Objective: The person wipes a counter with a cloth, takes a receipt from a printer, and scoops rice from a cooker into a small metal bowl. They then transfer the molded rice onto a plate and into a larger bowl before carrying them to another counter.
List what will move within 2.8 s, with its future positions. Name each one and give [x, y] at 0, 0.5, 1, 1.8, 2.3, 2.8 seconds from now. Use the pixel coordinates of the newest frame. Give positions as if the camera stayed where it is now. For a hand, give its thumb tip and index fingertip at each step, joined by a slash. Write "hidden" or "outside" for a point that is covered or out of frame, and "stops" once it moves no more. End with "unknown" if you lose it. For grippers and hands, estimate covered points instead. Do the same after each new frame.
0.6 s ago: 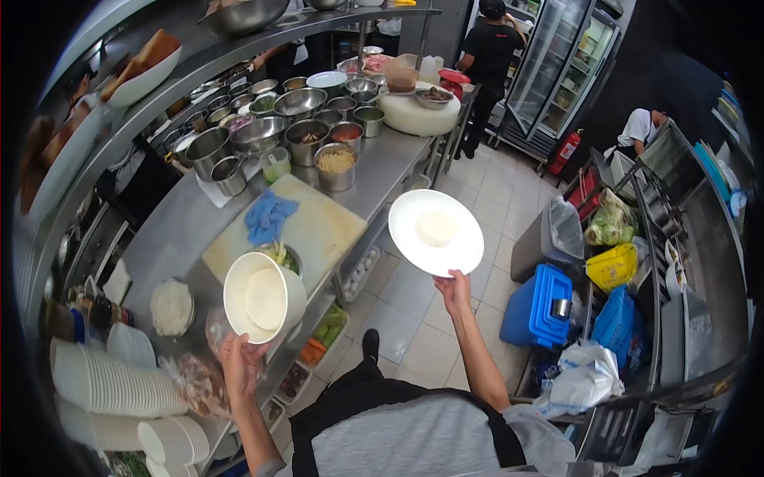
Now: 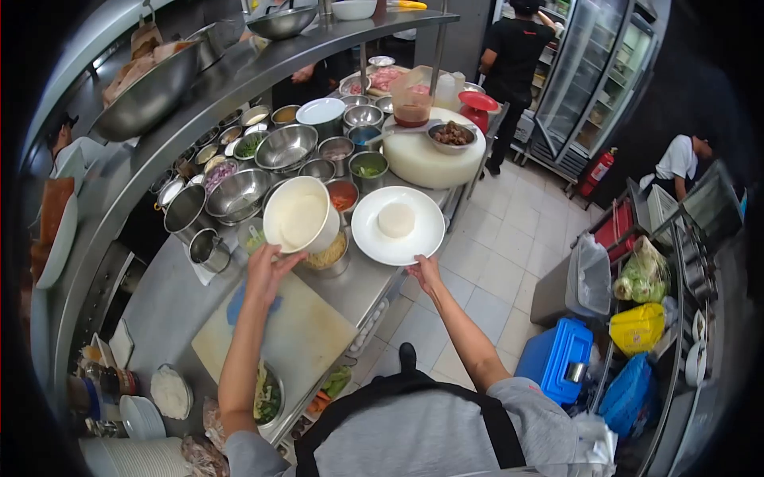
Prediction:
white paper bowl with rice: [301, 216] [351, 144] [352, 148] [352, 280] [353, 258] hidden
left hand: [277, 246]/[284, 246] [341, 156]/[342, 160] [339, 158]/[340, 162] [333, 306]/[340, 305] [364, 292]/[370, 298] [498, 384]/[498, 382]
right hand: [415, 257]/[419, 248] [426, 232]/[432, 230] [466, 262]/[466, 263] [349, 247]/[339, 244] [488, 294]/[478, 288] outside

